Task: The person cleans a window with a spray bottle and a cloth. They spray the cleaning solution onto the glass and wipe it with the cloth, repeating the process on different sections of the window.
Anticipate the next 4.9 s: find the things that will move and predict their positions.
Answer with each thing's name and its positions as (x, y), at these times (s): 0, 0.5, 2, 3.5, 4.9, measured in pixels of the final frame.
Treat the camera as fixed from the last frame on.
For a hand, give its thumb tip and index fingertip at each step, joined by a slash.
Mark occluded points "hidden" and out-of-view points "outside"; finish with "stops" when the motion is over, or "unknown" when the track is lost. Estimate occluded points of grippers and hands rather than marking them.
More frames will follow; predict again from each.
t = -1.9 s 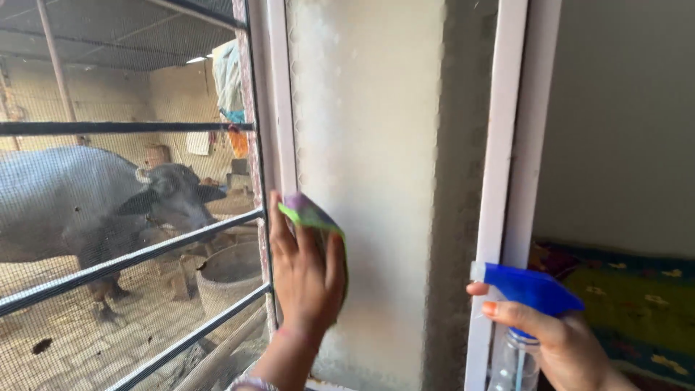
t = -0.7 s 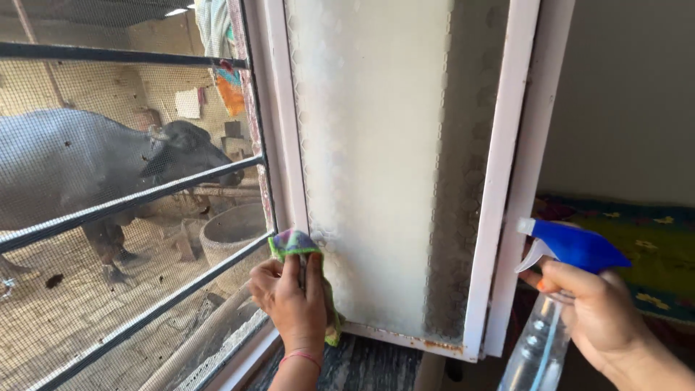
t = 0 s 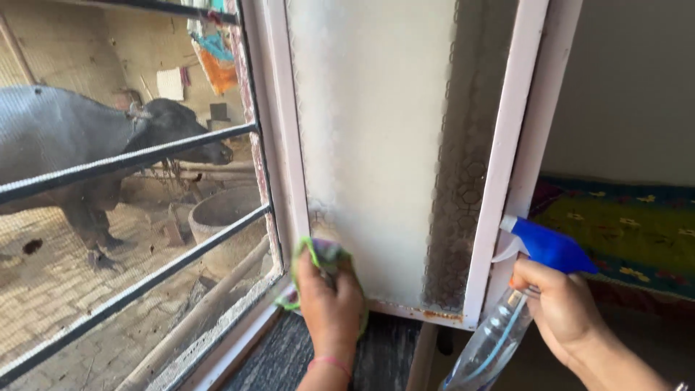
grey cloth with green trim: (323, 264) (411, 305) (387, 341) (479, 375) (600, 75)
clear spray bottle with blue head: (503, 326) (511, 335) (519, 365) (545, 374) (577, 324)
left hand: (350, 255)/(327, 245) (444, 333)/(451, 325) (360, 310)/(344, 306) (459, 341)/(465, 334) (582, 90)/(600, 31)
right hand: (516, 272)/(526, 279) (522, 278)/(529, 283) (532, 293)/(542, 298) (539, 299)/(545, 305) (576, 268)/(556, 235)

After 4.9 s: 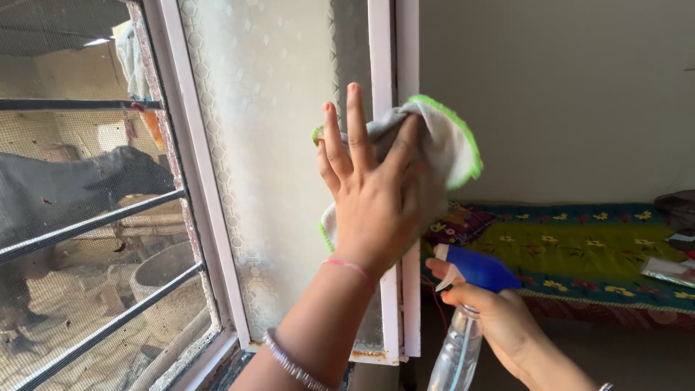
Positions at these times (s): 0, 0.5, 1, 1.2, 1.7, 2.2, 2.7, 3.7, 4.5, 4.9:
grey cloth with green trim: (424, 152) (410, 219) (405, 303) (400, 259) (388, 52) (330, 16) outside (208, 107) (136, 22) (166, 97)
clear spray bottle with blue head: (460, 342) (453, 350) (452, 344) (465, 318) (494, 194) (467, 148) (442, 99) (337, 121) (320, 104) (337, 135)
left hand: (413, 162)/(418, 123) (405, 232)/(395, 188) (409, 328)/(394, 281) (412, 281)/(386, 227) (395, 60)/outside (342, 16)/outside outside (224, 104)/(153, 37) outside (169, 70)/(131, 25)
right hand: (453, 293)/(441, 267) (442, 301)/(445, 301) (442, 298)/(440, 306) (445, 282)/(444, 286) (452, 145)/(452, 131) (441, 79)/(431, 84) (410, 9)/(402, 15) outside outside (351, 42)/(343, 31)

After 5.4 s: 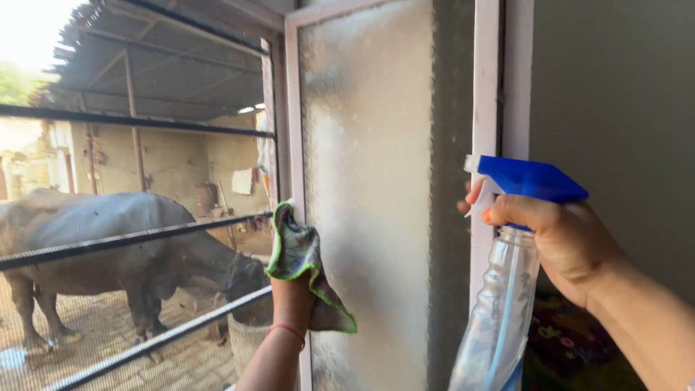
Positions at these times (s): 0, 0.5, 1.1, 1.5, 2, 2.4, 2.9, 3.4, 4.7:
grey cloth with green trim: (304, 266) (318, 229) (314, 200) (314, 267) (323, 321) (328, 181) (402, 114) (412, 167) outside
clear spray bottle with blue head: (504, 293) (532, 299) (526, 305) (517, 306) (516, 308) (535, 292) (509, 268) (508, 240) (520, 76)
patterned glass window sash: (391, 201) (391, 201) (391, 201) (391, 201) (391, 201) (391, 201) (391, 201) (391, 201) (337, 43)
left hand: (311, 248)/(298, 221) (318, 209)/(317, 200) (310, 170)/(314, 163) (310, 245)/(312, 234) (320, 294)/(307, 278) (336, 170)/(289, 131) (423, 105)/(380, 37) (424, 157)/(384, 113) outside
right hand: (494, 217)/(478, 202) (512, 224)/(486, 212) (509, 225)/(494, 225) (500, 223)/(488, 225) (502, 231)/(477, 214) (512, 229)/(488, 218) (482, 233)/(467, 223) (480, 246)/(465, 236) (494, 50)/(467, 69)

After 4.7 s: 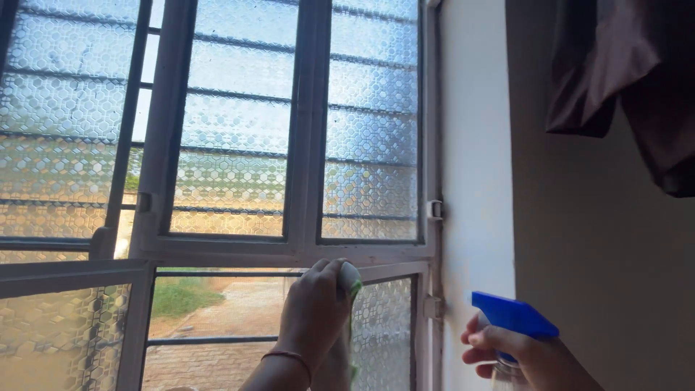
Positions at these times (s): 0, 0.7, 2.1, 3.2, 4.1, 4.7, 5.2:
grey cloth with green trim: (344, 310) (330, 324) outside outside (392, 305) (344, 344) (397, 315)
clear spray bottle with blue head: (510, 348) (479, 352) outside hidden hidden hidden hidden
patterned glass window sash: (382, 331) (371, 331) (354, 383) (354, 383) (362, 323) (367, 328) (357, 339)
left hand: (347, 281)/(344, 264) (313, 280)/(324, 264) outside (344, 362)/(341, 332) (316, 260)/(323, 275) (319, 267)/(328, 278) (313, 275)/(322, 286)
right hand: (478, 334)/(478, 331) (462, 307)/(461, 343) outside (421, 375)/(419, 368) (380, 315)/(388, 299) (326, 338)/(335, 323) (369, 317)/(372, 324)

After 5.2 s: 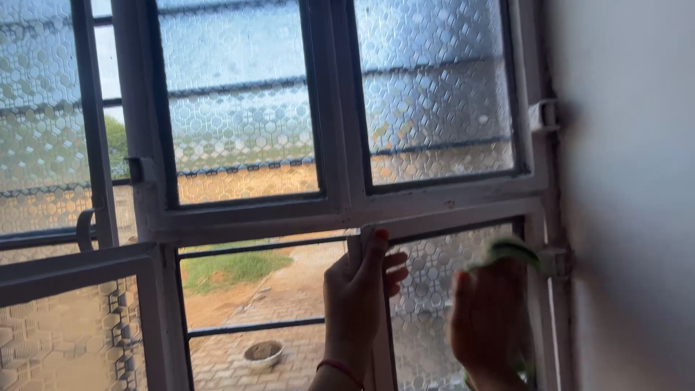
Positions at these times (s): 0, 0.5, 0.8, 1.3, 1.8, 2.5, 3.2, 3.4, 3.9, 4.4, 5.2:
grey cloth with green trim: (508, 272) (460, 296) (460, 301) outside (445, 307) (402, 377) outside outside outside outside outside
patterned glass window sash: (451, 304) (467, 313) (465, 313) (449, 326) (448, 331) (451, 306) hidden hidden hidden hidden hidden
patterned glass window sash: (74, 331) (74, 331) (74, 331) (74, 331) (74, 331) (74, 331) outside outside outside outside outside
left hand: (376, 232)/(393, 244) (377, 230)/(392, 244) (376, 235)/(393, 252) (363, 287)/(384, 303) (359, 295)/(388, 304) (360, 319)/(362, 322) outside outside outside outside outside
right hand: (466, 277)/(469, 283) (396, 341)/(443, 280) (418, 344)/(442, 286) (452, 374)/(491, 364) (416, 311)/(449, 282) (403, 359)/(395, 357) outside/(3, 237) outside outside outside outside

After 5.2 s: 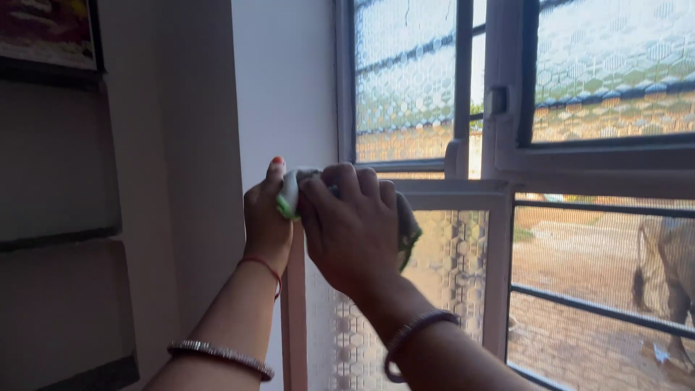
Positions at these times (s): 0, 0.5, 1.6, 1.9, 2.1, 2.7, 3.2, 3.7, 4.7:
grey cloth with green trim: (342, 201) (404, 187) (388, 190) (417, 210) (403, 197) (450, 281) (384, 226) (308, 355) (467, 255)
patterned glass window sash: (396, 293) (385, 285) (402, 274) (407, 281) (403, 283) (395, 302) (390, 298) (400, 301) (379, 303)
left hand: (273, 162)/(298, 183) (274, 153)/(296, 181) (277, 162)/(298, 183) (276, 164)/(299, 189) (271, 161)/(299, 190) (257, 173)/(301, 210) (256, 188)/(298, 223) (260, 227)/(309, 252) (256, 269)/(290, 292)
right hand: (299, 204)/(301, 188) (378, 217)/(392, 178) (337, 178)/(343, 154) (369, 183)/(364, 172) (380, 188)/(372, 153) (413, 315)/(447, 262) (348, 266)/(392, 201) outside/(303, 339) (452, 251)/(487, 221)

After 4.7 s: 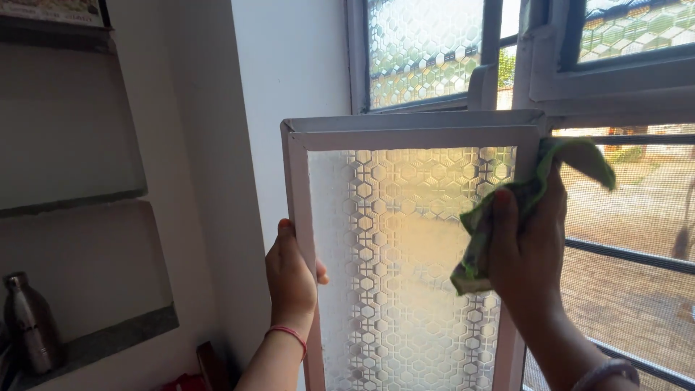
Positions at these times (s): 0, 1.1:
grey cloth with green trim: (521, 201) (364, 212)
right hand: (504, 197)/(548, 161) (342, 252)/(364, 194)

